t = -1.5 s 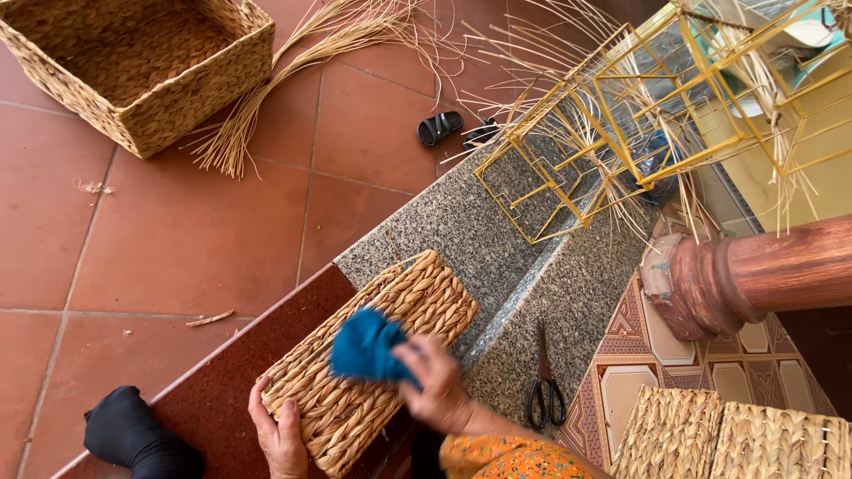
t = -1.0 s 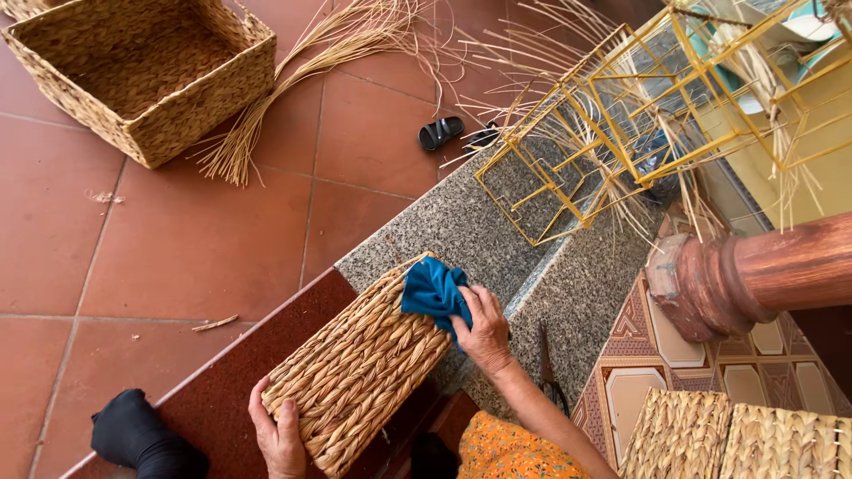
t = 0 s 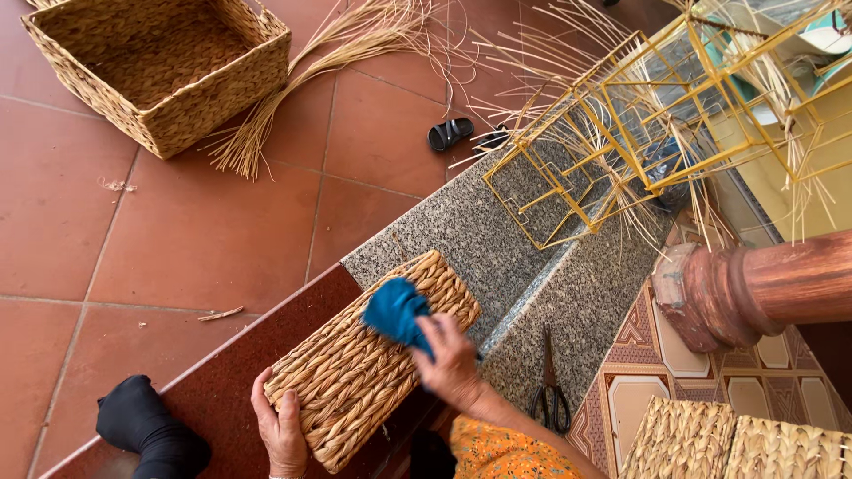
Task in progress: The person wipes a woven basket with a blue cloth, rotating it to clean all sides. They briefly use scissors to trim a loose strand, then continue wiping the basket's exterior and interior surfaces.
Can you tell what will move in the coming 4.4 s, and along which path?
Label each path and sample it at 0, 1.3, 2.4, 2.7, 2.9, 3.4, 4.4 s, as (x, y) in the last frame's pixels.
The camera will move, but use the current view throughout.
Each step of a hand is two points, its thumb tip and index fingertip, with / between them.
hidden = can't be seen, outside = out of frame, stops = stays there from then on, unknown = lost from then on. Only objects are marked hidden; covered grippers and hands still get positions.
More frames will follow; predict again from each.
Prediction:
small rectangular woven basket: (370, 359) (363, 364) (388, 338) (386, 347) (384, 343) (385, 332) (376, 325)
blue cloth: (399, 313) (431, 297) (333, 369) (383, 341) (482, 292) (504, 293) (472, 283)
left hand: (286, 391)/(265, 371) (282, 379)/(268, 367) (280, 371)/(277, 365) (283, 377)/(281, 371) (281, 377)/(280, 372) (340, 388)/(319, 395) (325, 385)/(325, 382)
right hand: (411, 344)/(418, 317) (447, 319)/(457, 298) (372, 397)/(360, 371) (424, 345)/(413, 336) (481, 298)/(489, 283) (508, 295)/(513, 279) (485, 300)/(486, 281)

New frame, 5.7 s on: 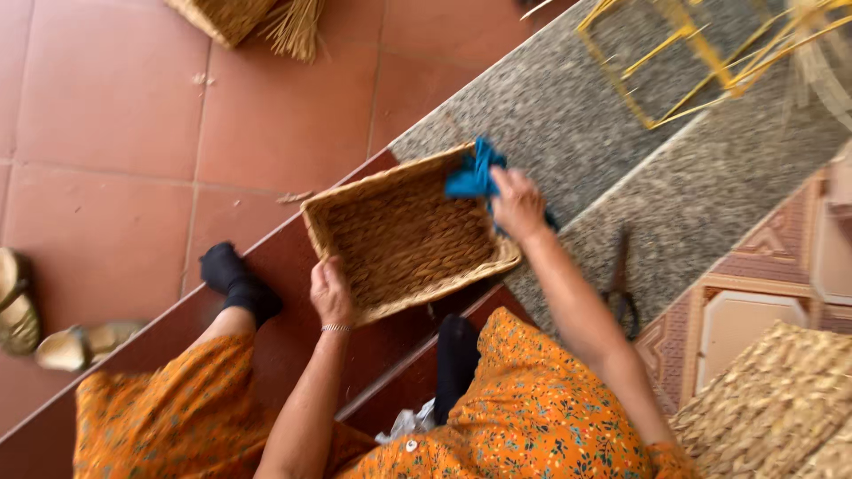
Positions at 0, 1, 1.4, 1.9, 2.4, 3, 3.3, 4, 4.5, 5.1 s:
small rectangular woven basket: (410, 234) (413, 190) (423, 192) (421, 186) (418, 179) (420, 186) (426, 190) (439, 210) (426, 228) (452, 245)
blue cloth: (477, 176) (504, 212) (482, 218) (411, 243) (462, 207) (493, 209) (416, 241) (584, 211) (493, 210) (527, 171)
left hand: (326, 266)/(334, 260) (358, 205)/(368, 203) (360, 208)/(371, 209) (362, 209)/(373, 209) (360, 204)/(370, 203) (364, 207)/(375, 207) (363, 215)/(373, 215) (363, 239)/(373, 237) (374, 252)/(381, 243) (415, 275)/(413, 262)
right hand: (501, 195)/(492, 174) (516, 228)/(525, 200) (493, 228)/(493, 199) (442, 260)/(422, 235) (475, 223)/(463, 206) (498, 219)/(503, 188) (435, 264)/(430, 232) (580, 216)/(599, 193) (515, 233)/(497, 205) (528, 179)/(526, 154)

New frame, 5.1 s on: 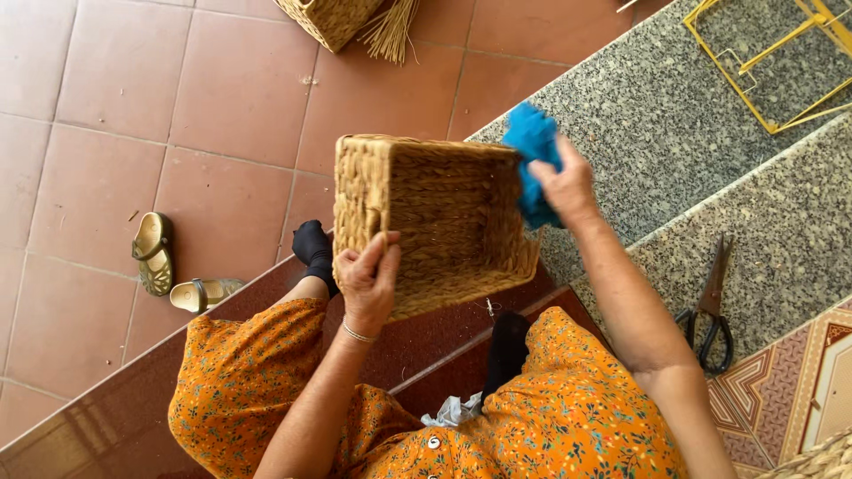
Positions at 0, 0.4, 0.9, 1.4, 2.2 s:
small rectangular woven basket: (434, 224) (439, 223) (453, 224) (480, 198) (504, 201)
blue cloth: (534, 157) (410, 160) (592, 196) (610, 167) (422, 242)
left hand: (396, 248)/(396, 236) (406, 255)/(405, 240) (402, 266)/(404, 259) (422, 293)/(426, 282) (435, 283)/(396, 238)
right hand: (532, 165)/(535, 139) (453, 194)/(441, 150) (601, 190)/(601, 178) (623, 183)/(635, 145) (443, 258)/(425, 243)

